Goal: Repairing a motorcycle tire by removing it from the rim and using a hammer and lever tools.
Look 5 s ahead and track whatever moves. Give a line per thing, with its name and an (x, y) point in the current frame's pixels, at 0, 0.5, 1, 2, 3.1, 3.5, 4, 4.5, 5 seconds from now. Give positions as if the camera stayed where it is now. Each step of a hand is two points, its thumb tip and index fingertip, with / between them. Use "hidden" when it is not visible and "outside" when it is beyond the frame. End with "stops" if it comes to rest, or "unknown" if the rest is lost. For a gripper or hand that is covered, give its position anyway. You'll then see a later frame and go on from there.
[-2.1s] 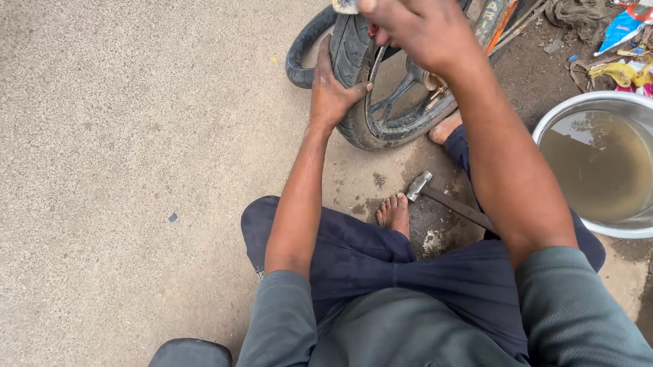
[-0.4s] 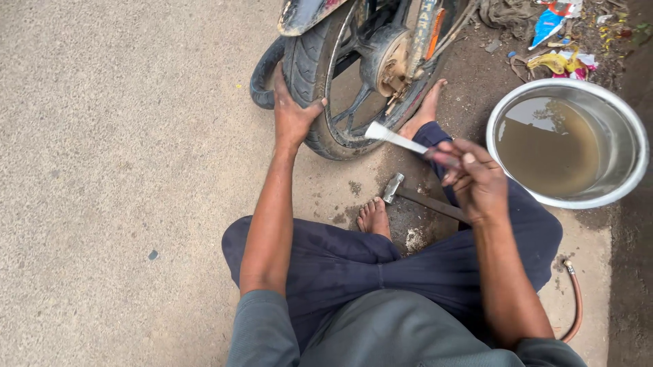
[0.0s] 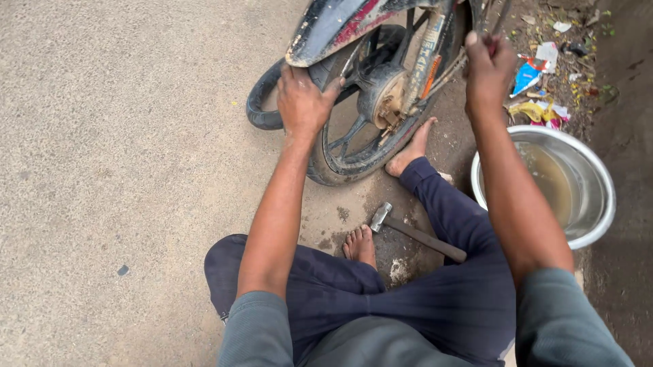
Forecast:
metal tire lever with red handle: (499, 28) hidden hidden (414, 119) hidden hidden (394, 147) (376, 117) (374, 121)
motorcycle wheel with black tire: (375, 94) (349, 39) (356, 64) (351, 115) (363, 122) stops
left hand: (344, 82)/(298, 72) (348, 67)/(302, 51) (338, 135)/(286, 118) (352, 121)/(297, 76) (345, 110)/(325, 89) (339, 107)/(307, 73) (344, 112)/(299, 65) (351, 117)/(301, 76) (351, 118)/(316, 95)
right hand: (472, 40)/(478, 47) outside outside (443, 139)/(442, 117) (428, 121)/(391, 121) (360, 118)/(364, 110) (414, 165)/(417, 152) (403, 129)/(399, 112) (365, 118)/(366, 108)

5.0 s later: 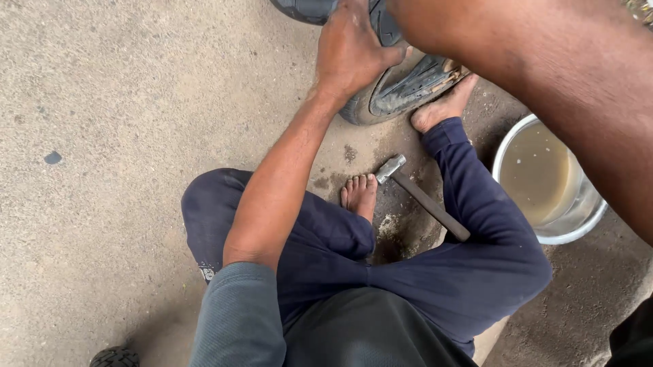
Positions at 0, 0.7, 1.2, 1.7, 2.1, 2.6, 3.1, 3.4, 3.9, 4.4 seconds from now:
metal tire lever with red handle: (456, 71) (442, 75) (437, 35) outside outside outside (389, 14) hidden hidden hidden
steel hammer with wooden handle: (418, 196) (418, 196) (418, 196) (418, 196) (398, 187) (640, 83) (574, 38) (541, 97) (535, 110) (506, 126)
left hand: (403, 49)/outside (400, 54)/outside (397, 56)/outside (434, 14)/outside (434, 16)/outside (432, 19)/(414, 5) (407, 38)/(406, 11) (367, 50)/(367, 38) (356, 69)/(351, 55) (338, 78)/(333, 56)
right hand: (462, 67)/(467, 53) (473, 116)/(468, 106) (417, 27)/(425, 21) (448, 3)/outside (382, 192)/(394, 183) (533, 97)/(553, 54) (531, 90)/(544, 51) (472, 94)/(494, 59) (454, 107)/(471, 72) (432, 127)/(450, 91)

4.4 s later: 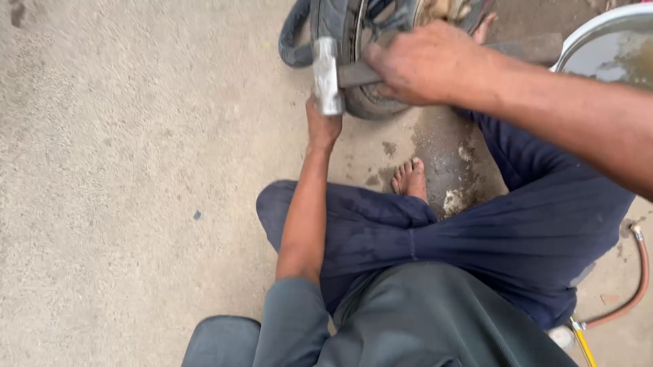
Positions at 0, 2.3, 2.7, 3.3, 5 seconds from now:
steel hammer with wooden handle: (408, 64) (343, 32) (277, 40) hidden hidden
left hand: (339, 88)/(329, 74) (339, 74)/(334, 70) (346, 92)/(343, 90) (337, 102)/(330, 89) outside
right hand: (381, 92)/(382, 57) (334, 75)/(351, 25) (314, 97)/(310, 29) unknown

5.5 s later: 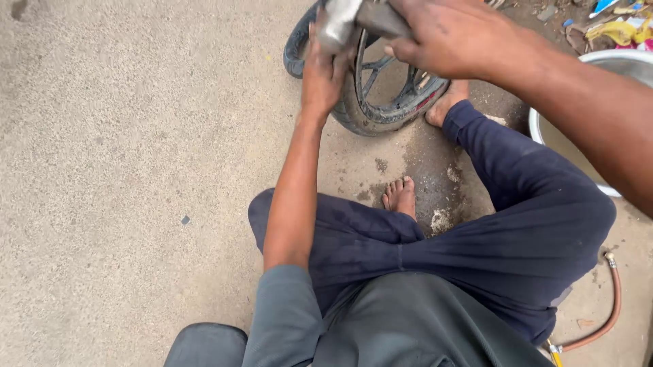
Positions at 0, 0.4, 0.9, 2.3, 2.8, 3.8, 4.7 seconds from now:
metal tire lever with red handle: hidden (330, 49) (344, 75) (333, 71) hidden hidden (337, 77)
steel hammer with wooden handle: (408, 25) (318, 39) (297, 65) (450, 166) (457, 120) (397, 63) hidden
left hand: (352, 46)/(342, 27) (349, 65)/(343, 54) (360, 87)/(351, 76) (347, 80)/(332, 65) (371, 38)/(363, 30) (351, 64)/(351, 55) (357, 84)/(350, 76)
right hand: (397, 48)/(404, 26) (371, 56)/(357, 39) (393, 81)/(373, 69) (439, 180)/(449, 169) (451, 131)/(453, 105) (398, 76)/(400, 45) unknown

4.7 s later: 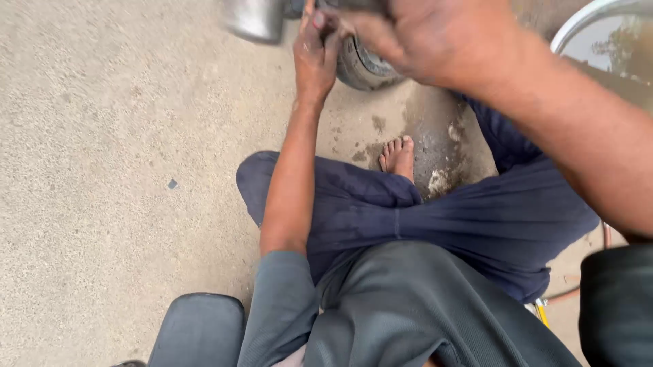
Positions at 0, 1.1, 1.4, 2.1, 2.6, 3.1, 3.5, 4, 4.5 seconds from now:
metal tire lever with red handle: (320, 21) (356, 74) (412, 101) hidden hidden hidden hidden hidden hidden
motorcycle wheel with black tire: (365, 63) outside outside outside (296, 2) outside stops
left hand: (344, 31)/(335, 20) outside outside unknown

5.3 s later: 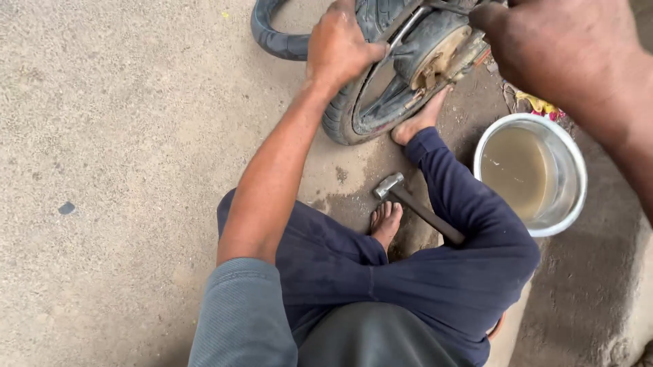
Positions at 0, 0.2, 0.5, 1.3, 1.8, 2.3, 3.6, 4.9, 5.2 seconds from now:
metal tire lever with red handle: (456, 9) (461, 34) (467, 62) hidden hidden (322, 80) (426, 81) hidden hidden
motorcycle wheel with black tire: (410, 56) (410, 56) (410, 56) (410, 56) (410, 56) (410, 56) (398, 73) (403, 72) (403, 72)
left hand: (383, 41)/(356, 28) (386, 37)/(359, 17) (384, 13)/(361, 12) (363, 55)/(334, 34) (347, 74)/(329, 34) (333, 80)/(324, 64) (358, 107)/(306, 45) (346, 109)/(313, 56) (342, 104)/(309, 50)
right hand: (511, 37)/(494, 27) (446, 84)/(401, 74) (482, 111)/(488, 81) (410, 115)/(418, 87) (292, 53)/(318, 50) (269, 64)/(288, 59) (431, 66)/(455, 69) (344, 92)/(345, 83) (308, 146)/(323, 140)

